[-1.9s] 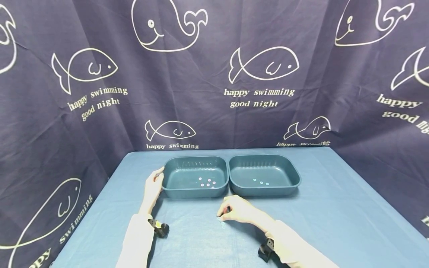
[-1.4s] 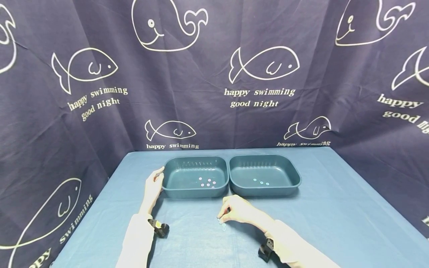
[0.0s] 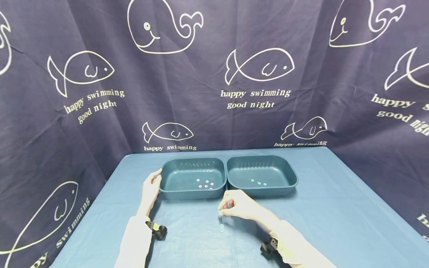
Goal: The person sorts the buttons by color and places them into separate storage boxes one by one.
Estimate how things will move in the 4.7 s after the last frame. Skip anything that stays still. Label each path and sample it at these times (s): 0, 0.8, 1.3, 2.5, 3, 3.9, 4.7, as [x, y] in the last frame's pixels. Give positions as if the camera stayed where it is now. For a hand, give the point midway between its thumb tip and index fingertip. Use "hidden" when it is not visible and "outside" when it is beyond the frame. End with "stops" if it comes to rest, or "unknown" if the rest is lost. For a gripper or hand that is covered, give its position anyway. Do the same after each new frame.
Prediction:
small light blue button: [220, 213] [229, 195] [237, 186] [257, 175] [260, 175] [265, 173] [264, 180]
right hand: [224, 214] [232, 196] [240, 187] [261, 176] [265, 175] [270, 172] [272, 172]

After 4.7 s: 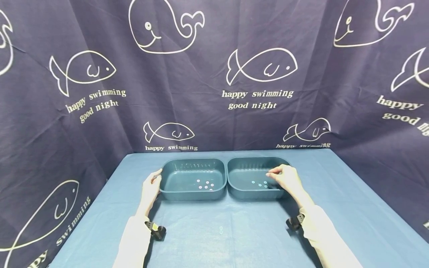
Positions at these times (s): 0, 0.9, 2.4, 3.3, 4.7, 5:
small light blue button: [221, 227] [221, 227] [221, 227] [221, 227] [224, 222] [226, 217]
right hand: [273, 174] [257, 185] [227, 215] [226, 228] [229, 222] [230, 218]

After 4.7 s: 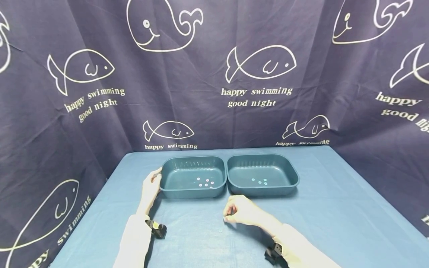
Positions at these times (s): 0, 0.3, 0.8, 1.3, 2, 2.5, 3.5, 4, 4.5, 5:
small light blue button: [225, 220] [226, 215] [230, 198] [237, 185] [246, 179] [250, 179] [252, 179] [253, 185] stops
right hand: [229, 220] [231, 216] [234, 199] [241, 185] [250, 179] [255, 178] [258, 178] [258, 177] [255, 177] [246, 180]

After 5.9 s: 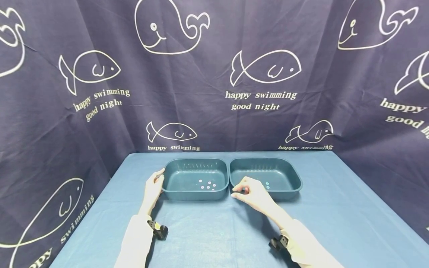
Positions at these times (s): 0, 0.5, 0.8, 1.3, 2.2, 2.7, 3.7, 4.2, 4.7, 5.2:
right hand: [237, 194] [232, 202] [229, 211] [226, 223] [225, 235] stops

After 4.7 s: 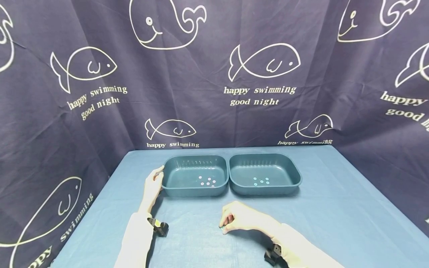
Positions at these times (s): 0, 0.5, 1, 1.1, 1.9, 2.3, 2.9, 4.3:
small light blue button: [223, 229] [223, 229] [223, 229] [223, 229] [229, 205] [234, 194] [244, 181] [252, 179]
right hand: [226, 231] [226, 231] [227, 231] [228, 230] [234, 206] [238, 196] [247, 181] [256, 179]

